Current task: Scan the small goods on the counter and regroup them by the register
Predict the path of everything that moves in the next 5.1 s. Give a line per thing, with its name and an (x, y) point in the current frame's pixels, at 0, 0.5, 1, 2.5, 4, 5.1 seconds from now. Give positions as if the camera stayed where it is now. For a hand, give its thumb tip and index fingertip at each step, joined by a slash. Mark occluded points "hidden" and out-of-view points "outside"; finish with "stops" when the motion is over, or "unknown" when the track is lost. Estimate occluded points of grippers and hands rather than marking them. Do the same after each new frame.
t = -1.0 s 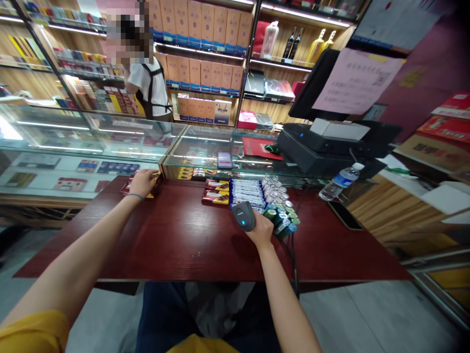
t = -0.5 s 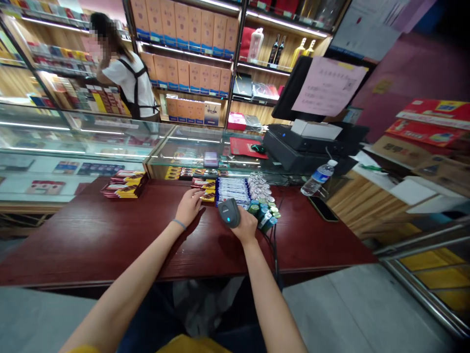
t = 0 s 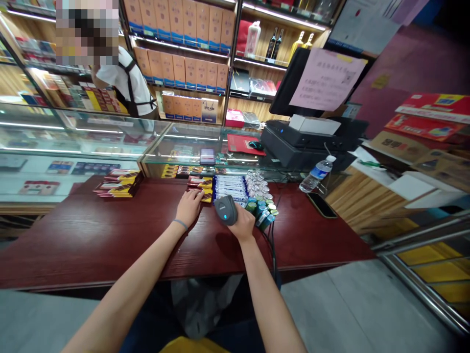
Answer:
maroon and yellow snack packet: (201, 197) (192, 189) (185, 184) (136, 172) (123, 173) hidden
left hand: (200, 202)/(206, 193) (190, 195)/(191, 191) (184, 191)/(182, 188) (137, 177)/(139, 172) (150, 177)/(155, 171) (206, 200)/(207, 195)

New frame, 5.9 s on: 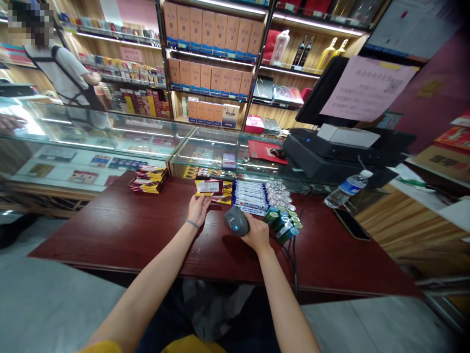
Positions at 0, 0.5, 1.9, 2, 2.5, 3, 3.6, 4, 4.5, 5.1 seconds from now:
gray handheld barcode scanner: (236, 221) (236, 221) (241, 220) (241, 220) (241, 219) stops
maroon and yellow snack packet: (209, 186) (209, 187) (144, 186) stops
maroon and yellow snack packet: hidden hidden (220, 199) (220, 199) (220, 199) (220, 199) (220, 199) (222, 200) (216, 193) (209, 189)
left hand: (206, 193)/(203, 193) (205, 193)/(202, 193) (146, 187)/(154, 183) (146, 187)/(155, 182) (147, 185)/(151, 176) (201, 195)/(205, 189) (224, 203)/(228, 196) (225, 204)/(224, 202) (211, 192)/(212, 189) (210, 196)/(206, 192)
right hand: (239, 227)/(243, 214) (240, 226)/(243, 214) (243, 223)/(245, 214) (243, 223)/(245, 213) (244, 222)/(246, 213) stops

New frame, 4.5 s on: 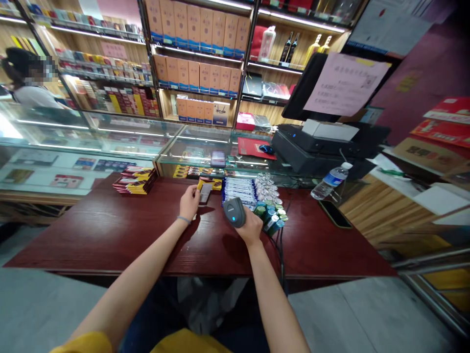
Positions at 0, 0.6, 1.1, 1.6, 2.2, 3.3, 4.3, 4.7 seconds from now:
gray handheld barcode scanner: (234, 212) (231, 213) (224, 217) (225, 216) (228, 216) (231, 214) (236, 210) (235, 210)
maroon and yellow snack packet: (205, 191) (198, 187) (197, 186) (197, 187) (151, 175) (133, 184) hidden hidden
left hand: (199, 190)/(200, 187) (198, 194)/(194, 190) (197, 193)/(193, 188) (194, 191)/(193, 191) (149, 181)/(151, 175) (132, 187)/(139, 182) (213, 192)/(216, 184) (213, 190)/(218, 187)
right hand: (235, 216)/(240, 206) (234, 217)/(237, 208) (228, 223)/(230, 214) (229, 220)/(231, 209) (231, 219)/(233, 209) (233, 217)/(236, 208) (238, 213)/(240, 205) (237, 213)/(240, 205)

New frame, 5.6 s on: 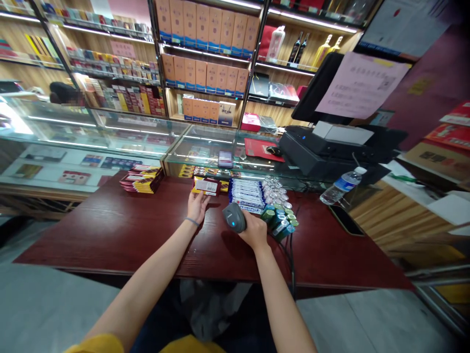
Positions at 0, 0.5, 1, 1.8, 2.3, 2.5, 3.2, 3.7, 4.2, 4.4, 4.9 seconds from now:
gray handheld barcode scanner: (235, 218) (232, 219) (235, 218) (237, 217) (239, 216) (240, 216) (243, 215) (244, 214) (244, 214) (242, 214) (236, 218)
maroon and yellow snack packet: (206, 185) (206, 185) (199, 182) (145, 173) (147, 173) (147, 172) hidden hidden hidden hidden hidden
maroon and yellow snack packet: hidden hidden hidden (217, 184) (217, 184) (217, 184) (217, 184) (219, 184) (214, 180) (208, 186) (207, 190)
left hand: (204, 191)/(200, 190) (203, 191)/(199, 189) (194, 185)/(192, 184) (143, 175)/(149, 170) unknown
right hand: (239, 223)/(241, 210) (238, 226)/(239, 211) (239, 223)/(242, 211) (241, 221)/(244, 209) (242, 220)/(245, 208) (243, 219)/(246, 208) (246, 219)/(250, 209) (246, 217)/(251, 208) (245, 218)/(250, 208) (244, 219)/(250, 209) (238, 225)/(243, 212)

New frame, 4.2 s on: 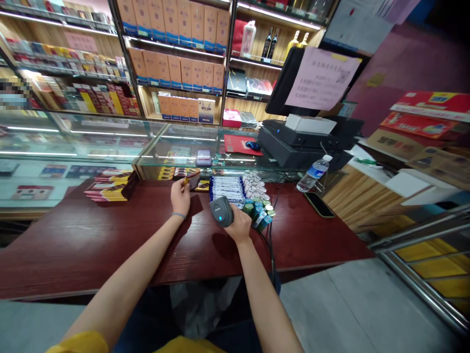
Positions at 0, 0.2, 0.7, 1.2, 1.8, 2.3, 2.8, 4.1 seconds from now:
gray handheld barcode scanner: (222, 211) (221, 211) (216, 216) (214, 217) (216, 215) (218, 213) stops
maroon and yellow snack packet: (191, 180) (186, 187) (184, 191) (185, 190) (184, 191) (122, 172) (116, 179) hidden
left hand: (188, 185)/(188, 182) (184, 191)/(180, 190) (184, 197)/(180, 194) (185, 197)/(181, 194) (180, 192)/(179, 191) (122, 175)/(124, 170) (115, 179)/(119, 176) (186, 192)/(192, 185)
right hand: (223, 215)/(228, 205) (222, 216)/(228, 205) (218, 222)/(222, 209) (217, 223)/(221, 212) (220, 220)/(223, 209) (221, 217)/(223, 208) stops

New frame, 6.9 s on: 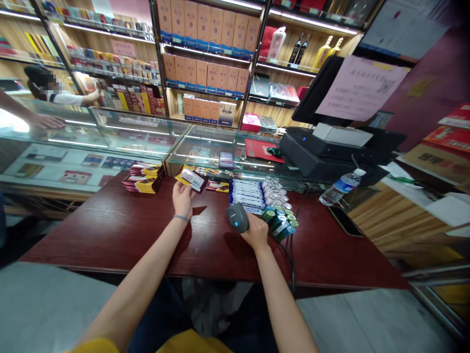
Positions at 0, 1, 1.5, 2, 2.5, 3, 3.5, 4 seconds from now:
gray handheld barcode scanner: (238, 218) (235, 218) (238, 217) (241, 214) (241, 214) (242, 215) (232, 223) (226, 227)
maroon and yellow snack packet: (191, 178) (141, 182) (147, 177) hidden hidden hidden hidden hidden
maroon and yellow snack packet: (217, 186) (217, 186) (217, 186) (217, 186) (221, 186) (205, 184) (189, 188) (188, 187)
left hand: (192, 185)/(186, 181) (139, 186)/(148, 179) (157, 185)/(162, 176) (213, 192)/(219, 186) (220, 191)/(222, 189) (199, 185)/(200, 184) (191, 193)/(188, 192) (191, 192)/(187, 192)
right hand: (242, 223)/(243, 212) (238, 222)/(240, 212) (241, 220)/(243, 211) (245, 219)/(247, 210) (245, 219)/(247, 209) (245, 219)/(248, 210) (237, 226)/(236, 215) (233, 230)/(232, 220)

